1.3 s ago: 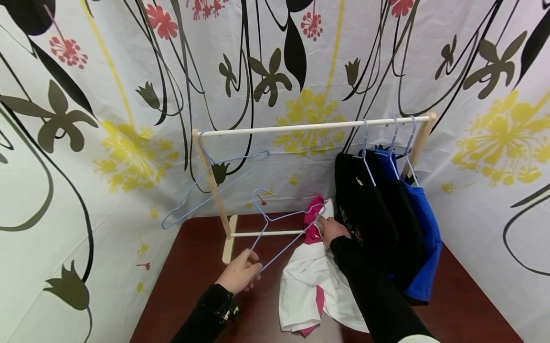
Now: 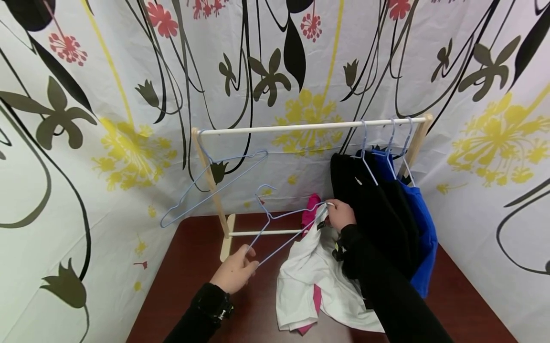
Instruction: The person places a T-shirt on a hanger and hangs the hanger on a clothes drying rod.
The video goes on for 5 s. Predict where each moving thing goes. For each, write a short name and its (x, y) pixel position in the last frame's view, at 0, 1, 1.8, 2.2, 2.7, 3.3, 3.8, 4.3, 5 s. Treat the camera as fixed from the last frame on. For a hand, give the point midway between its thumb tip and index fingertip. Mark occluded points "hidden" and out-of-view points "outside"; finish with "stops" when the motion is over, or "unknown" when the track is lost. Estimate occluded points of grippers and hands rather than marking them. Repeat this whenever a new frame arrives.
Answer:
light blue wire hanger: (277, 227) (289, 223) (293, 218) (294, 219) (307, 213) (317, 206) (314, 209) (303, 211) (302, 212)
left hand: (259, 261) (271, 255) (281, 252) (282, 251) (278, 247) (264, 256) (265, 244) (284, 239) (283, 243)
right hand: (332, 202) (314, 205) (295, 216) (295, 212) (306, 205) (319, 197) (315, 200) (302, 210) (313, 204)

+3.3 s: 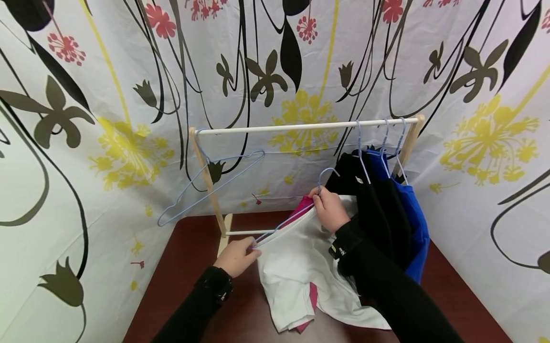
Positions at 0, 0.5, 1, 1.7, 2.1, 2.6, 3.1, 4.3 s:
white T-shirt: (305, 267) (301, 268) (299, 269) (303, 268) (303, 271) (300, 267) (297, 266) (317, 270)
light blue wire hanger: (313, 205) (310, 207) (299, 210) (299, 211) (295, 213) (283, 213) (279, 211) (315, 185)
left hand: (261, 254) (262, 242) (281, 237) (280, 241) (272, 243) (263, 242) (260, 243) (307, 240)
right hand: (315, 195) (312, 199) (299, 209) (310, 202) (328, 205) (339, 198) (346, 197) (318, 166)

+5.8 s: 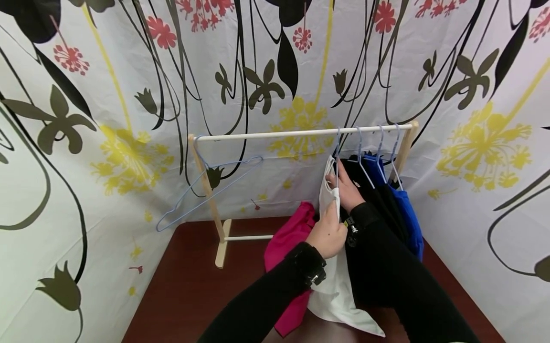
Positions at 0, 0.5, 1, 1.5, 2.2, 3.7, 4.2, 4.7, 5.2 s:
white T-shirt: (333, 267) (333, 268) (312, 221) stops
light blue wire hanger: (210, 181) (210, 181) (210, 181) (210, 181) (210, 181) (218, 179) (211, 178) (225, 205) (245, 222)
left hand: (343, 211) (336, 217) (316, 227) (286, 232) (243, 240) (209, 200) (207, 202) (223, 234) (237, 253)
right hand: (336, 166) (343, 172) (316, 175) (286, 213) (307, 238) (310, 242) (305, 239) (285, 235) (275, 239)

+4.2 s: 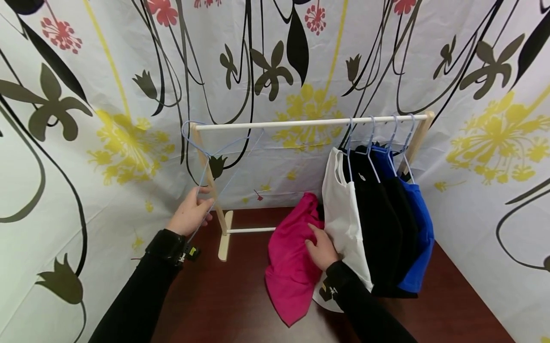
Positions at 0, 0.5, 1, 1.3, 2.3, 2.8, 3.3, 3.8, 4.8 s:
pink T-shirt: (294, 257) (294, 257) (294, 257) (283, 262) (289, 266) (292, 267) (296, 267) stops
light blue wire hanger: (217, 170) (230, 197) (251, 215) (252, 218) (259, 225) (260, 227) (263, 229) (267, 232) (269, 232)
left hand: (212, 195) (228, 227) (243, 246) (244, 249) (249, 256) (247, 258) (249, 260) stops
right hand: (311, 232) (291, 228) (279, 231) (285, 237) (303, 228) (309, 223) (322, 229) unknown

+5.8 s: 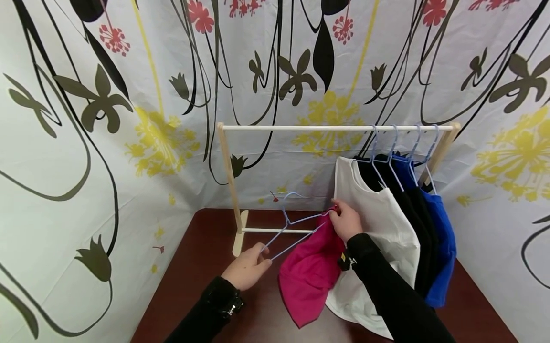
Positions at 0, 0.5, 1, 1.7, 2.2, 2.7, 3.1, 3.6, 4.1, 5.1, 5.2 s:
pink T-shirt: (311, 269) (310, 269) (310, 267) (310, 265) (310, 265) (313, 268) (314, 266) (305, 259) stops
light blue wire hanger: (291, 232) (297, 230) (299, 227) (300, 221) (313, 217) (316, 216) (320, 215) (327, 208) (316, 213) (314, 218) (311, 216)
left hand: (273, 258) (278, 257) (281, 255) (288, 248) (285, 241) (305, 248) (291, 259) (259, 248) (276, 236) (286, 246) (283, 245)
right hand: (335, 206) (327, 215) (317, 213) (300, 216) (309, 210) (315, 206) (320, 205) (328, 198) (316, 205) stops

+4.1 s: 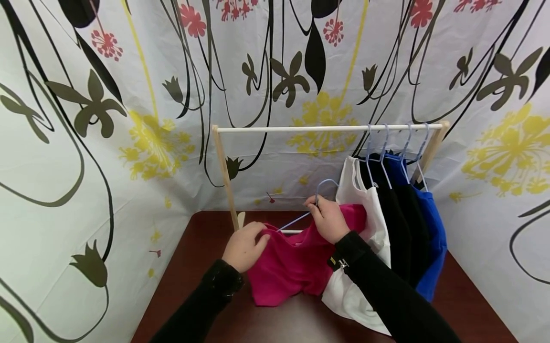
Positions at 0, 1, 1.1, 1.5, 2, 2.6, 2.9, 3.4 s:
pink T-shirt: (297, 259) (302, 260) (300, 259) (297, 258) (292, 252) (299, 245) (309, 246) (321, 247)
light blue wire hanger: (311, 212) (309, 217) (306, 216) (296, 209) (285, 203) (289, 198) (307, 196) (325, 175)
left hand: (272, 236) (282, 245) (279, 245) (266, 239) (254, 238) (266, 241) (293, 237) (317, 226)
right hand: (311, 205) (307, 208) (309, 207) (325, 205) (345, 192) (335, 192) (315, 183) (327, 159)

